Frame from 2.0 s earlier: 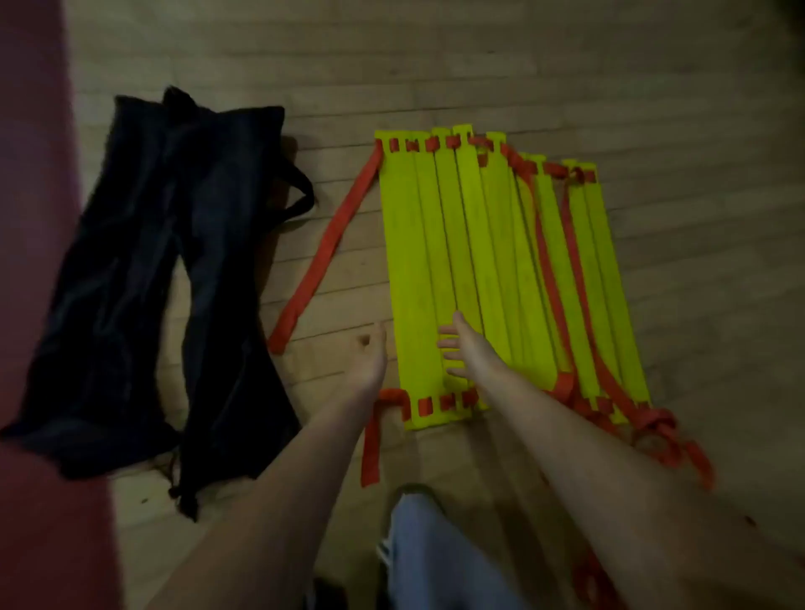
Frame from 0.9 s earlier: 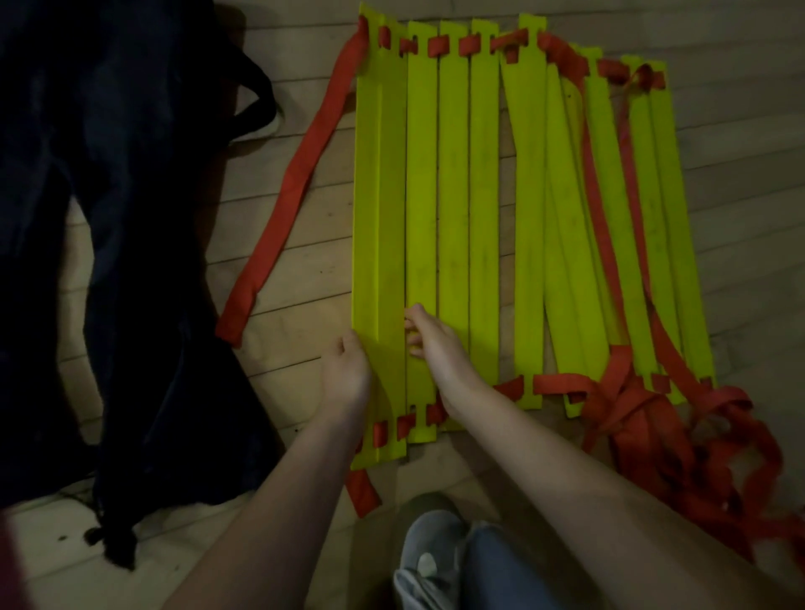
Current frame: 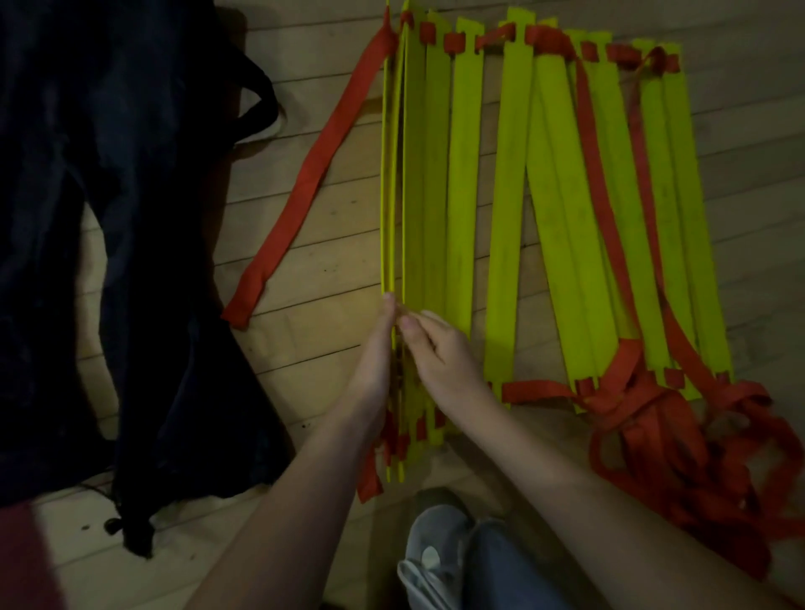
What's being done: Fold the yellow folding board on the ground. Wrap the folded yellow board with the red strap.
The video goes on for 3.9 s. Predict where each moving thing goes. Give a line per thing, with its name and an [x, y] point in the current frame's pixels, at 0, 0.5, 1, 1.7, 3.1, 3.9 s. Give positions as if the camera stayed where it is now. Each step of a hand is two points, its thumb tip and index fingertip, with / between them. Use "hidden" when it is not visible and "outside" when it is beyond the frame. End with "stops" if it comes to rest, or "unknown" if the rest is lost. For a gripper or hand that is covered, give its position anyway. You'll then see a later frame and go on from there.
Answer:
yellow slatted folding board: [430, 233] [417, 249] [412, 259] [401, 267] [420, 291] hidden
red strap: [604, 214] [604, 214] [604, 214] [604, 214] [536, 258] hidden
left hand: [399, 296]/[439, 309] [405, 343]/[414, 356] [400, 350]/[407, 358] [425, 366]/[419, 364] [452, 428]/[418, 380] unknown
right hand: [408, 309]/[388, 303] [425, 303]/[396, 315] [425, 322]/[427, 313] [423, 314]/[404, 324] [375, 248]/[405, 257] unknown

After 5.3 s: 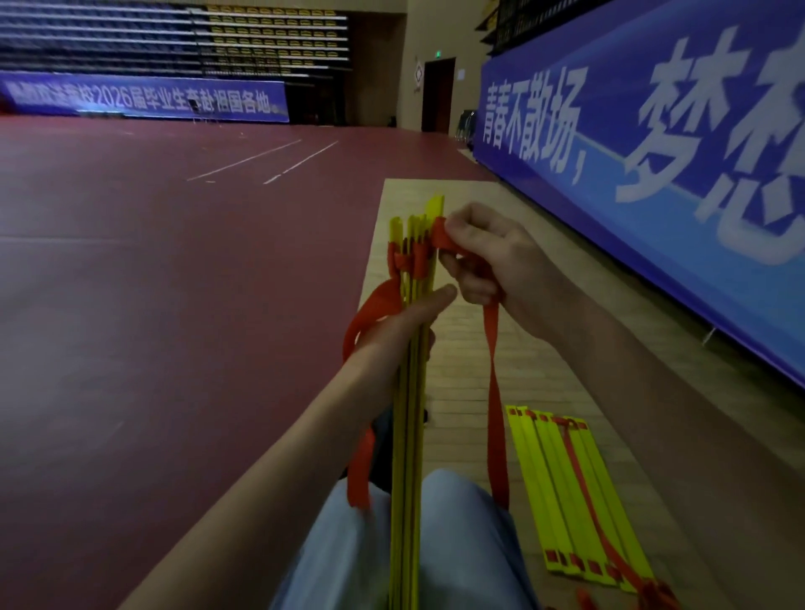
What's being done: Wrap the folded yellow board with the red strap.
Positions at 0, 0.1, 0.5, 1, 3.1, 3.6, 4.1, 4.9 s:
yellow slatted folding board: [410, 396] [407, 403] [408, 399] [408, 401] hidden [408, 378] [415, 355] [422, 373]
red strap: [488, 296] [484, 295] [489, 287] [457, 325] [506, 284] [487, 260] [471, 227] [482, 272]
left hand: [457, 292]/[446, 308] [455, 293]/[440, 310] [448, 302]/[452, 300] [460, 316]/[447, 315] unknown
right hand: [442, 220]/[445, 242] [443, 225]/[448, 245] [455, 224]/[452, 246] [469, 232]/[445, 254] [460, 183]/[493, 211] [435, 158]/[434, 183] [433, 113]/[419, 138] [440, 153]/[444, 177]

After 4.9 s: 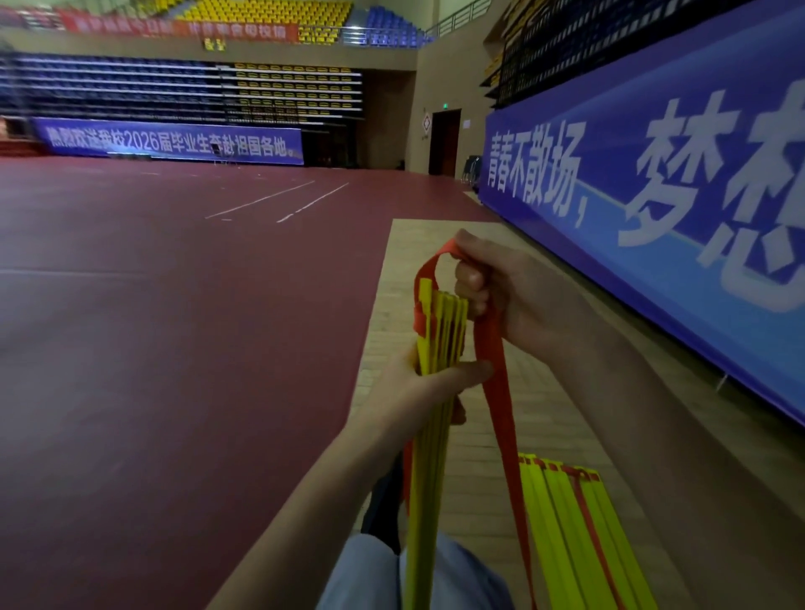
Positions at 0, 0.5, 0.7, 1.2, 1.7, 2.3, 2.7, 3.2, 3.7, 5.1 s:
yellow slatted folding board: [430, 440] [434, 461] [447, 462] [413, 459] [378, 475] [376, 425] [405, 443] [328, 398] [354, 444] [437, 518]
red strap: [488, 333] [526, 375] [534, 377] [463, 434] [399, 480] [390, 465] [419, 492] [407, 487] [422, 481] [481, 413]
left hand: [499, 370]/[476, 353] [495, 383]/[473, 393] [514, 381]/[464, 386] [481, 319]/[429, 300] [405, 388]/[399, 373] [389, 348]/[395, 370] [432, 433]/[430, 449] [394, 416]/[385, 417] [384, 417]/[394, 432] [483, 376]/[485, 409]
right hand: [449, 233]/[452, 256] [470, 269]/[489, 304] [489, 275]/[500, 309] [424, 346]/[437, 396] [389, 496]/[399, 529] [396, 526]/[383, 536] [411, 509]/[401, 528] [457, 534]/[464, 570] [469, 517]/[463, 545] [473, 374]/[461, 403]

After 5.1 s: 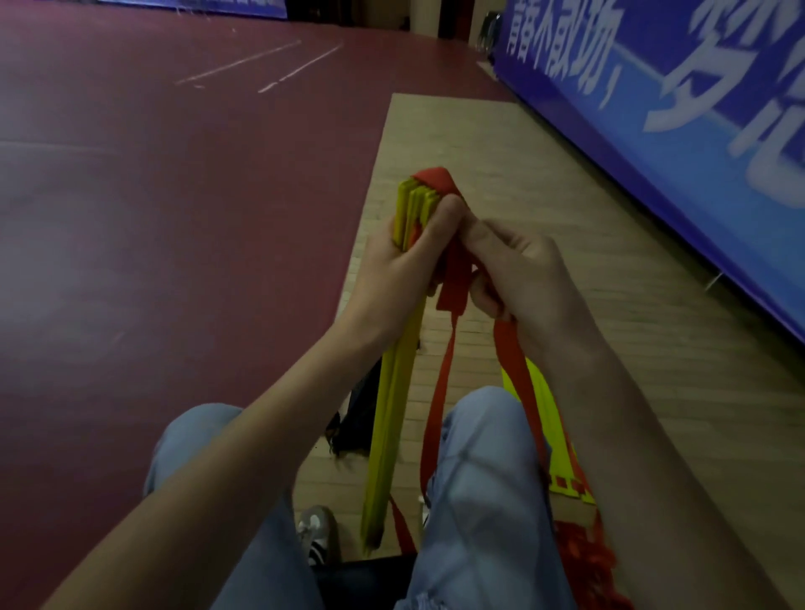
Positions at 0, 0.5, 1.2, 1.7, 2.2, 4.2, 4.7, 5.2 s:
yellow slatted folding board: [399, 352] [411, 322] [367, 337] [372, 325] [363, 319] [359, 303] [364, 318] [372, 312]
red strap: [459, 252] [451, 173] [404, 240] [419, 226] [418, 253] hidden [454, 233] [423, 203]
left hand: [464, 196]/[463, 240] [451, 45]/[474, 144] [410, 179]/[405, 168] [406, 168]/[412, 170] [393, 171]/[395, 169] [391, 175]/[390, 168] [405, 187]/[406, 179] [435, 189]/[433, 166]
right hand: [454, 204]/[437, 240] [446, 107]/[438, 158] [402, 222]/[391, 282] [404, 200]/[394, 218] [399, 256]/[393, 264] unknown

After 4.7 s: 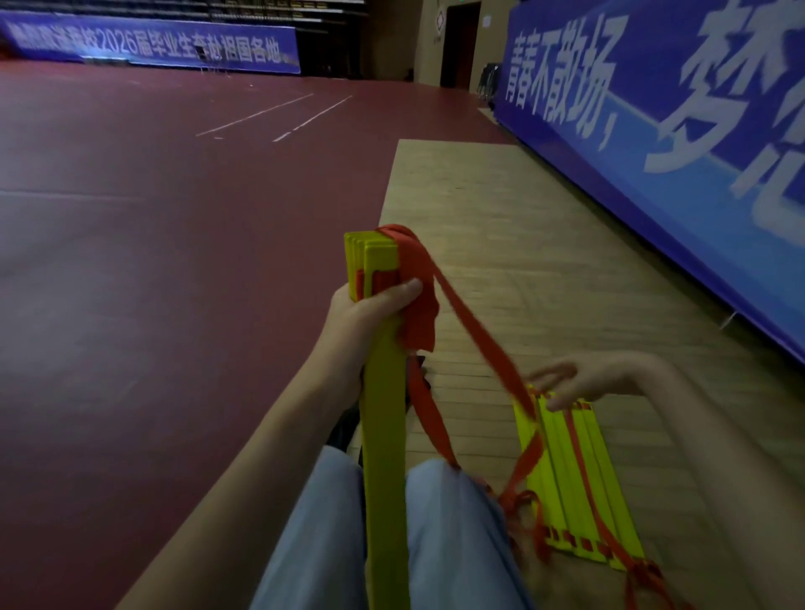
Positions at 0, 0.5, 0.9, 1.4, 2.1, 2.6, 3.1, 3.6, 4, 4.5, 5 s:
yellow slatted folding board: [384, 415] [394, 422] [387, 419] [394, 432] [384, 450] [380, 446] [384, 440] [391, 445] [376, 442] [370, 456] [365, 462]
red strap: [472, 327] [442, 304] [462, 286] [445, 335] [401, 379] [427, 340] [426, 337] [422, 355] [402, 341] [382, 350] [375, 352]
left hand: [422, 282]/[424, 276] [455, 302]/[451, 273] [431, 248]/[434, 287] [415, 238]/[436, 305] [426, 298]/[430, 303] [411, 283]/[425, 296] [417, 258]/[424, 290] [434, 290]/[429, 296] [418, 278]/[398, 252] [409, 274]/[394, 288] [432, 286]/[412, 266]
right hand: [542, 406]/[518, 381] [430, 228]/[411, 256] [422, 228]/[425, 247] [417, 278]/[405, 332] [399, 331]/[417, 400] [451, 276]/[420, 315] [434, 317]/[428, 318] [388, 348]/[390, 343] [370, 351]/[369, 383] [381, 385]/[376, 376] [373, 389]/[402, 432]

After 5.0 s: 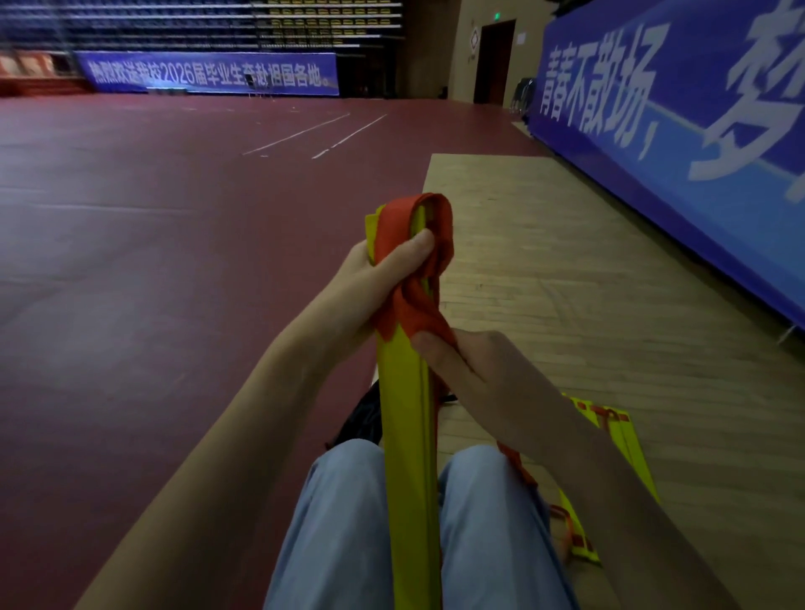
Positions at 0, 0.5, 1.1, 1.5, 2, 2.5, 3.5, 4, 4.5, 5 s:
yellow slatted folding board: [409, 396] [398, 401] [388, 404] [407, 398] [423, 385] [406, 397] [444, 385] [464, 392] [452, 405] [452, 395]
red strap: [419, 306] [395, 315] [403, 332] [416, 328] [424, 309] [405, 336] [453, 291] [484, 294] [464, 307] [466, 302]
left hand: [469, 242]/[451, 236] [372, 179]/[406, 210] [440, 211]/[350, 172] [436, 263]/[418, 196] [452, 236]/[473, 208] [450, 284]/[425, 257] [489, 411]/[481, 407] [503, 444]/[489, 427] [490, 427]/[482, 441] [474, 337]/[484, 334]
right hand: [417, 334]/[440, 377] [386, 330]/[419, 381] [371, 334]/[389, 371] [404, 342]/[417, 346] [416, 318]/[435, 358] [409, 347]/[446, 369] [441, 289]/[452, 309] [479, 277]/[484, 301] [461, 299]/[466, 333] [459, 295]/[454, 329]

